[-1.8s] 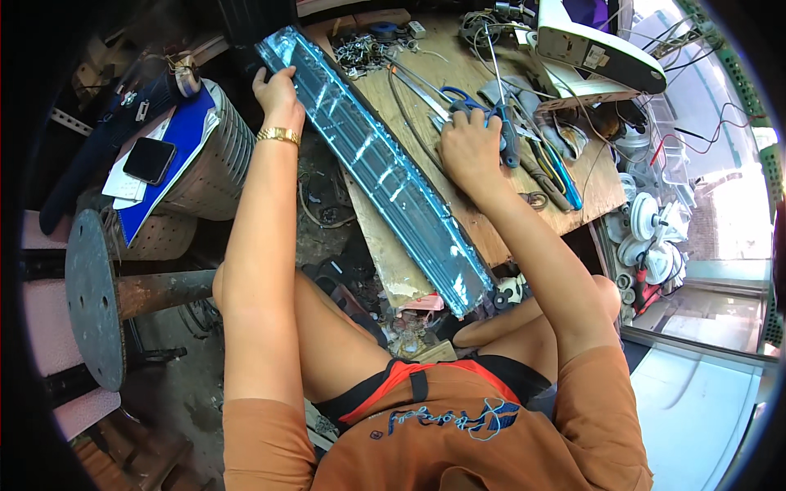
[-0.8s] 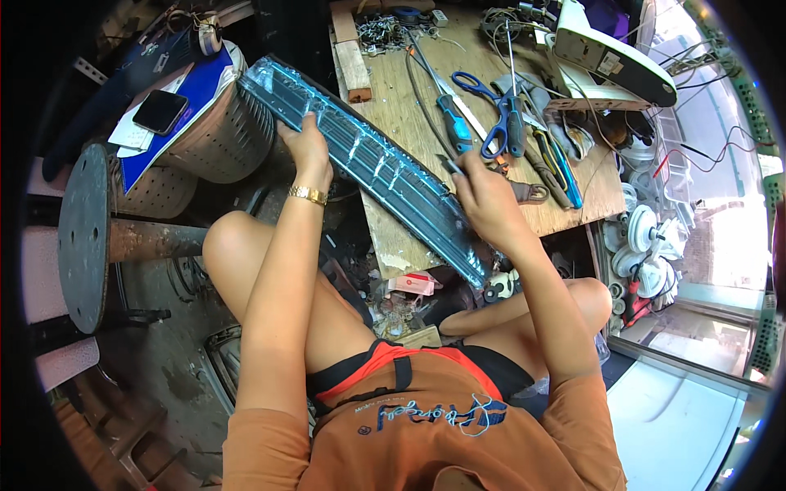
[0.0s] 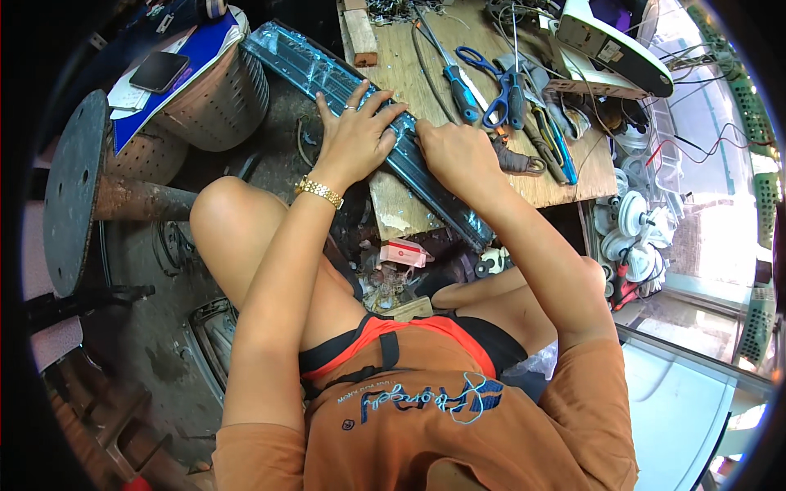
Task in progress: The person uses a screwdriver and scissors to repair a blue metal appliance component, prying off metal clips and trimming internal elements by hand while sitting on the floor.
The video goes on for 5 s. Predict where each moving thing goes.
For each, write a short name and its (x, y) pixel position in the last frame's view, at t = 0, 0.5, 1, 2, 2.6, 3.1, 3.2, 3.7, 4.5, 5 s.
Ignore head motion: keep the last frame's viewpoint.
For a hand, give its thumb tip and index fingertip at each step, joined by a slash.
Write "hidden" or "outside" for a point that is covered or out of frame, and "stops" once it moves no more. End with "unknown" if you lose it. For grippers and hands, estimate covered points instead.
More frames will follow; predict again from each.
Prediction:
long blue metal appliance panel: (372, 120) (372, 120) (376, 123) (379, 128) (393, 134) (383, 123) (380, 122) (375, 122) (378, 127) (386, 127)
left hand: (386, 130)/(402, 107) (396, 142)/(406, 107) (408, 159)/(406, 105) (405, 156)/(402, 105) (402, 158)/(399, 104) (407, 171)/(396, 93) (411, 172)/(399, 95) (411, 172)/(399, 95) (405, 180)/(396, 99) (403, 179)/(395, 97)
right hand: (427, 141)/(431, 138) (426, 138)/(431, 135) (426, 148)/(432, 144) (472, 198)/(475, 193) (516, 251)/(522, 247) (442, 148)/(450, 141) (435, 144)/(444, 139) (421, 151)/(429, 143) (430, 160)/(435, 155) (468, 198)/(474, 195)

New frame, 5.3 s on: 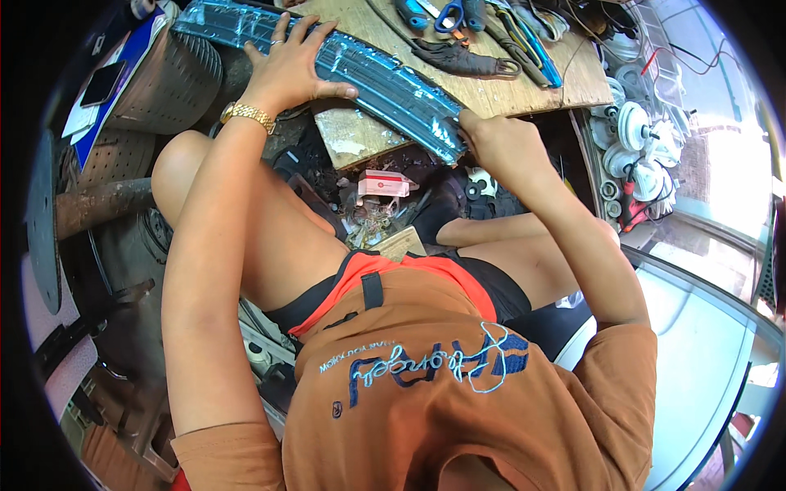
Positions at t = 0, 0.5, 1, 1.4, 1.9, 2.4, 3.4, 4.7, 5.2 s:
red-handled utility knife: hidden (529, 176) (412, 60) hidden hidden hidden (478, 142) (438, 22) (438, 22)
long flathead screwdriver with blue and black handle: (473, 5) (473, 5) (473, 5) (473, 5) (473, 5) (473, 5) (473, 5) outside (499, 170)
right hand: (474, 136)/(476, 134) (527, 187)/(529, 183) (410, 65)/(425, 53) (369, 62)/(384, 49) (365, 65)/(375, 51) (391, 79)/(393, 75) (482, 147)/(488, 141) (468, 5)/outside (538, 203)/(523, 171)

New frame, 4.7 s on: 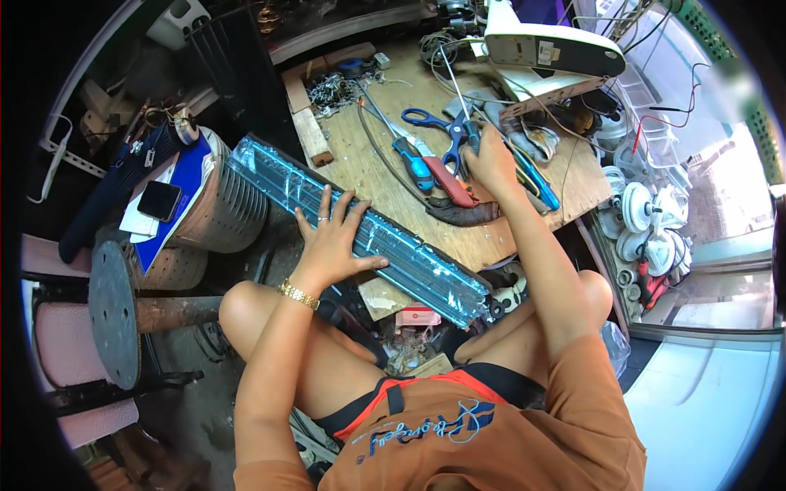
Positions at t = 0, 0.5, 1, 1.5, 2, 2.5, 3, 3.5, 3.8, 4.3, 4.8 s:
long flathead screwdriver with blue and black handle: (467, 117) (501, 307) (484, 308) (483, 306) (466, 307) (463, 311) (458, 315) (457, 315) (447, 325) (449, 323) (433, 324)
left hand: (385, 268)/(364, 205) (374, 271)/(368, 208) (376, 267)/(370, 211) (377, 272)/(368, 214) (375, 267)/(363, 209) (383, 254)/(364, 213) (381, 239)/(368, 205) (380, 254)/(367, 210) (385, 253)/(369, 208) (384, 256)/(373, 210) (388, 250)/(372, 210)
right hand: (466, 147)/(483, 131) (536, 334)/(522, 311) (531, 350)/(514, 323) (533, 346)/(515, 321) (508, 349)/(495, 323) (501, 352)/(488, 326) (492, 356)/(481, 330) (491, 358)/(479, 331) (477, 364)/(466, 347) (483, 366)/(473, 339) (457, 367)/(451, 345)

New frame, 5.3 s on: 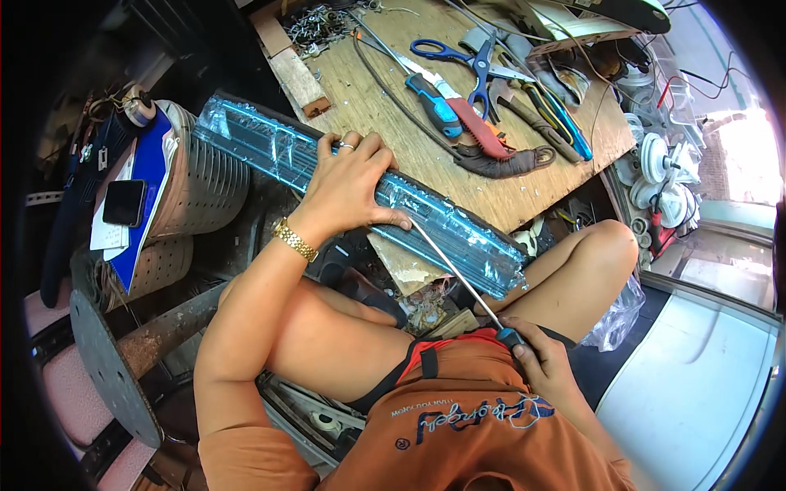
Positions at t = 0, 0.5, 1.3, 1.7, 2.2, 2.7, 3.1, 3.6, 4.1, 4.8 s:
long blue metal appliance panel: (362, 187) (369, 186) (384, 194) (384, 196) (381, 189) stops
long flathead screwdriver with blue and black handle: (483, 306) (475, 298) (541, 304) (523, 308) (521, 305) (523, 302) (522, 304) (515, 303) (500, 306) (497, 305)
left hand: (406, 225)/(384, 167) (404, 211)/(383, 162) (431, 234)/(409, 171) (433, 239)/(407, 176) (434, 231)/(411, 169) (435, 237)/(410, 177) (435, 233)/(409, 170) (436, 232)/(410, 172) (433, 232)/(411, 171) (443, 226)/(407, 170)
right hand: (515, 351)/(505, 322) (505, 343)/(497, 313) (580, 343)/(570, 320) (558, 347)/(551, 324) (555, 351)/(547, 328) (555, 343)/(545, 320) (555, 348)/(543, 322) (549, 348)/(541, 323) (529, 347)/(521, 322) (517, 346)/(511, 322)

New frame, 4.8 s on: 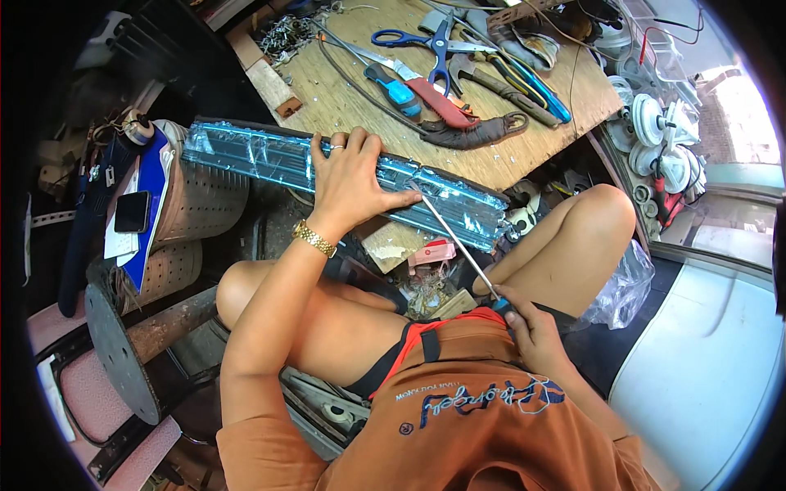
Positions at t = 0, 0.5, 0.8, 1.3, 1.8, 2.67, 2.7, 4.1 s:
long blue metal appliance panel: (349, 173) (344, 171) (344, 173) (346, 174) (347, 177) (362, 183) stops
long flathead screwdriver with blue and black handle: (481, 276) (491, 267) (491, 269) (484, 270) (547, 292) (538, 283) (537, 283) (503, 295)
left hand: (417, 201)/(377, 153) (412, 204)/(380, 152) (413, 206)/(381, 156) (395, 192)/(380, 157) (396, 185)/(381, 158) (444, 231)/(423, 180) (445, 230)/(423, 180) (436, 216)/(426, 175)
right hand: (507, 318)/(498, 293) (533, 319)/(518, 291) (534, 318)/(516, 290) (518, 311)/(506, 285) (578, 338)/(571, 311) (582, 324)/(567, 300) (582, 324)/(567, 300) (526, 333)/(520, 303)

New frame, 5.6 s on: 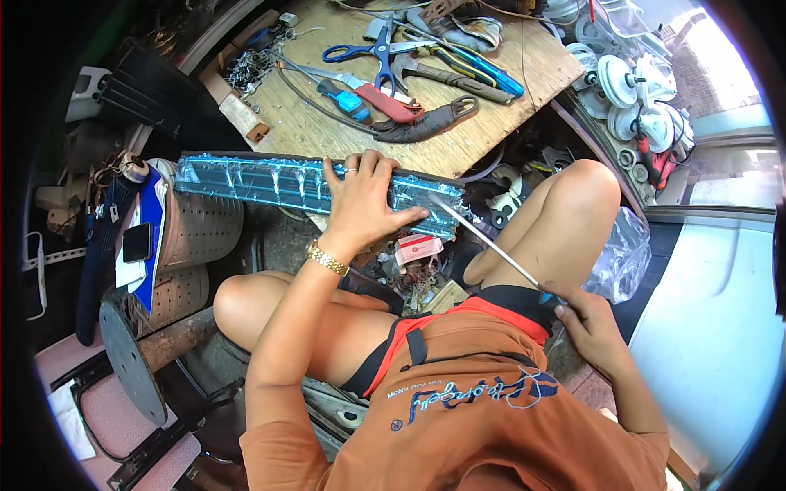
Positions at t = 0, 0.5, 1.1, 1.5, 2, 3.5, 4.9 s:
long flathead screwdriver with blue and black handle: (518, 269) (508, 249) (529, 251) (515, 260) (517, 267) (528, 267) (493, 288)
left hand: (420, 216)/(393, 169) (423, 220)/(389, 176) (426, 218)/(387, 174) (429, 222)/(390, 181) (422, 217)/(386, 173) (436, 231)/(403, 185) (440, 229)/(403, 180)
right hand: (562, 311)/(545, 289) (553, 282)/(533, 264) (585, 283)/(565, 264) (564, 297)/(550, 279) (561, 300)/(546, 279) (579, 304)/(564, 285) (521, 319)/(511, 301)

